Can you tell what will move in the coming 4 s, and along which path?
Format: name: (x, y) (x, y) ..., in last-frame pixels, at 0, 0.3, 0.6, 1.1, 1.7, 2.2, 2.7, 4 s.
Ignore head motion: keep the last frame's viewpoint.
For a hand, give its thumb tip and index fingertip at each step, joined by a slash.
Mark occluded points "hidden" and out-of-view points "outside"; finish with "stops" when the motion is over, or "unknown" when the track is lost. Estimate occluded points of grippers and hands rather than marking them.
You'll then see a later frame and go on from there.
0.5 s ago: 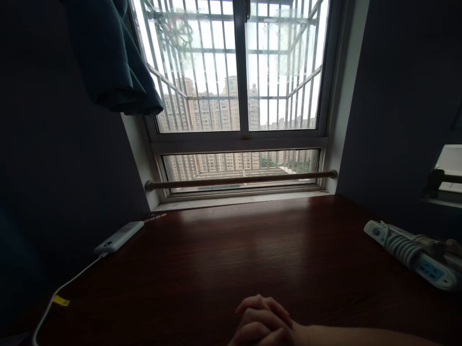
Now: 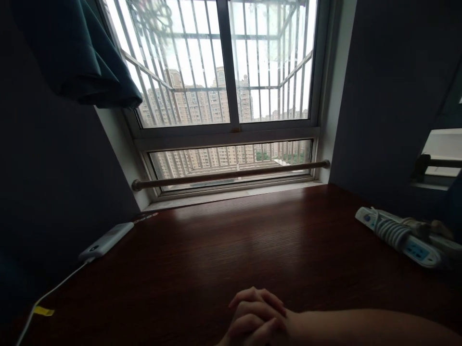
left hand: (267, 302)/(278, 327) (278, 314)/(285, 329) (267, 318)/(274, 326) (267, 316)/(283, 326) (274, 311)/(276, 327) (271, 319)/(280, 328) (271, 318)/(287, 328) (272, 326)/(288, 338)
right hand: (248, 336)/(235, 315) outside/(233, 329) outside/(233, 326) outside/(231, 331) unknown

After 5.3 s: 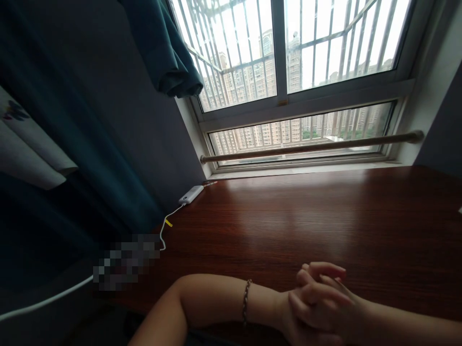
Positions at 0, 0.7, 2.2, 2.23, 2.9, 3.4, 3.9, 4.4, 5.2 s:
left hand: (342, 343)/(332, 296) (322, 267)/(330, 261) (321, 269)/(328, 258) (321, 268)/(328, 258) (322, 270)/(327, 258) (323, 273)/(326, 257) (322, 271)/(325, 259) (320, 270)/(324, 259) (323, 273)/(325, 258)

